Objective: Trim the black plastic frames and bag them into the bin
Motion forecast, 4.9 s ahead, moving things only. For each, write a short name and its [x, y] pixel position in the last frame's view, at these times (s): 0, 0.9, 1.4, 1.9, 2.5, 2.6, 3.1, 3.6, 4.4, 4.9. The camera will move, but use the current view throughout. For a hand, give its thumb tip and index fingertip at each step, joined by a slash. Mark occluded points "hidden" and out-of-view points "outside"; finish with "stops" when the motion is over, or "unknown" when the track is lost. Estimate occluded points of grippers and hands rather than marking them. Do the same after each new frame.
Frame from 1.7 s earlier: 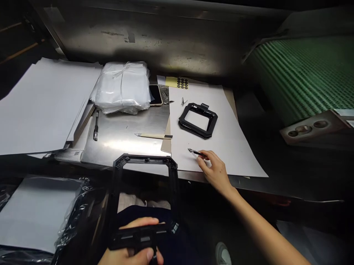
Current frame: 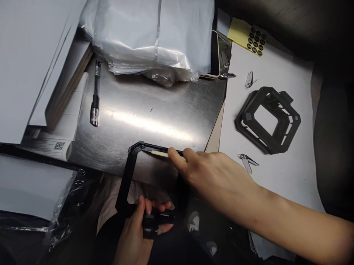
cream utility knife: [165, 155] [170, 155] [164, 155] [175, 158] [156, 175] [153, 175] [168, 158] [172, 158] [157, 174] [176, 138]
right hand: [195, 162]/[175, 154] [210, 170]/[181, 158] [195, 166]/[175, 158] [211, 175]/[188, 166] [168, 178]/[168, 193] [168, 181]/[165, 194] [197, 173]/[180, 166] [203, 172]/[181, 162] [166, 176]/[168, 190] [182, 141]/[177, 131]

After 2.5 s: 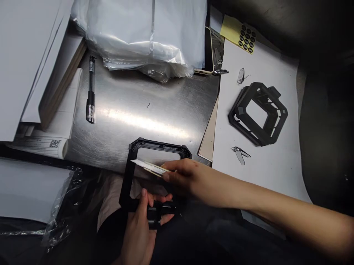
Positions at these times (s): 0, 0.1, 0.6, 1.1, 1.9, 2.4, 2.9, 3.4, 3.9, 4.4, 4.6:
cream utility knife: [155, 169] [152, 168] [166, 152] [170, 152] [156, 167] [173, 132] [178, 130] [178, 130] [167, 134] [175, 146] [167, 150]
right hand: [167, 171]/[167, 185] [167, 174]/[164, 186] [194, 166]/[178, 159] [200, 164]/[179, 156] [165, 170]/[167, 183] [179, 135]/[174, 125] [147, 145]/[147, 154] [143, 147]/[143, 155] [170, 132]/[165, 134] [185, 147]/[176, 142] [195, 157]/[166, 142]

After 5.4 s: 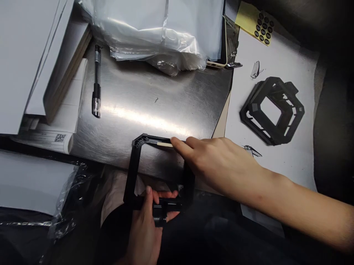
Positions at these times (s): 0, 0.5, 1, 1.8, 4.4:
cream utility knife: [170, 145] [175, 149] [167, 156] [196, 125] [196, 125]
right hand: [200, 154]/[179, 146] [183, 150]/[195, 163] [171, 162]/[184, 173] [153, 139]/[152, 144] unknown

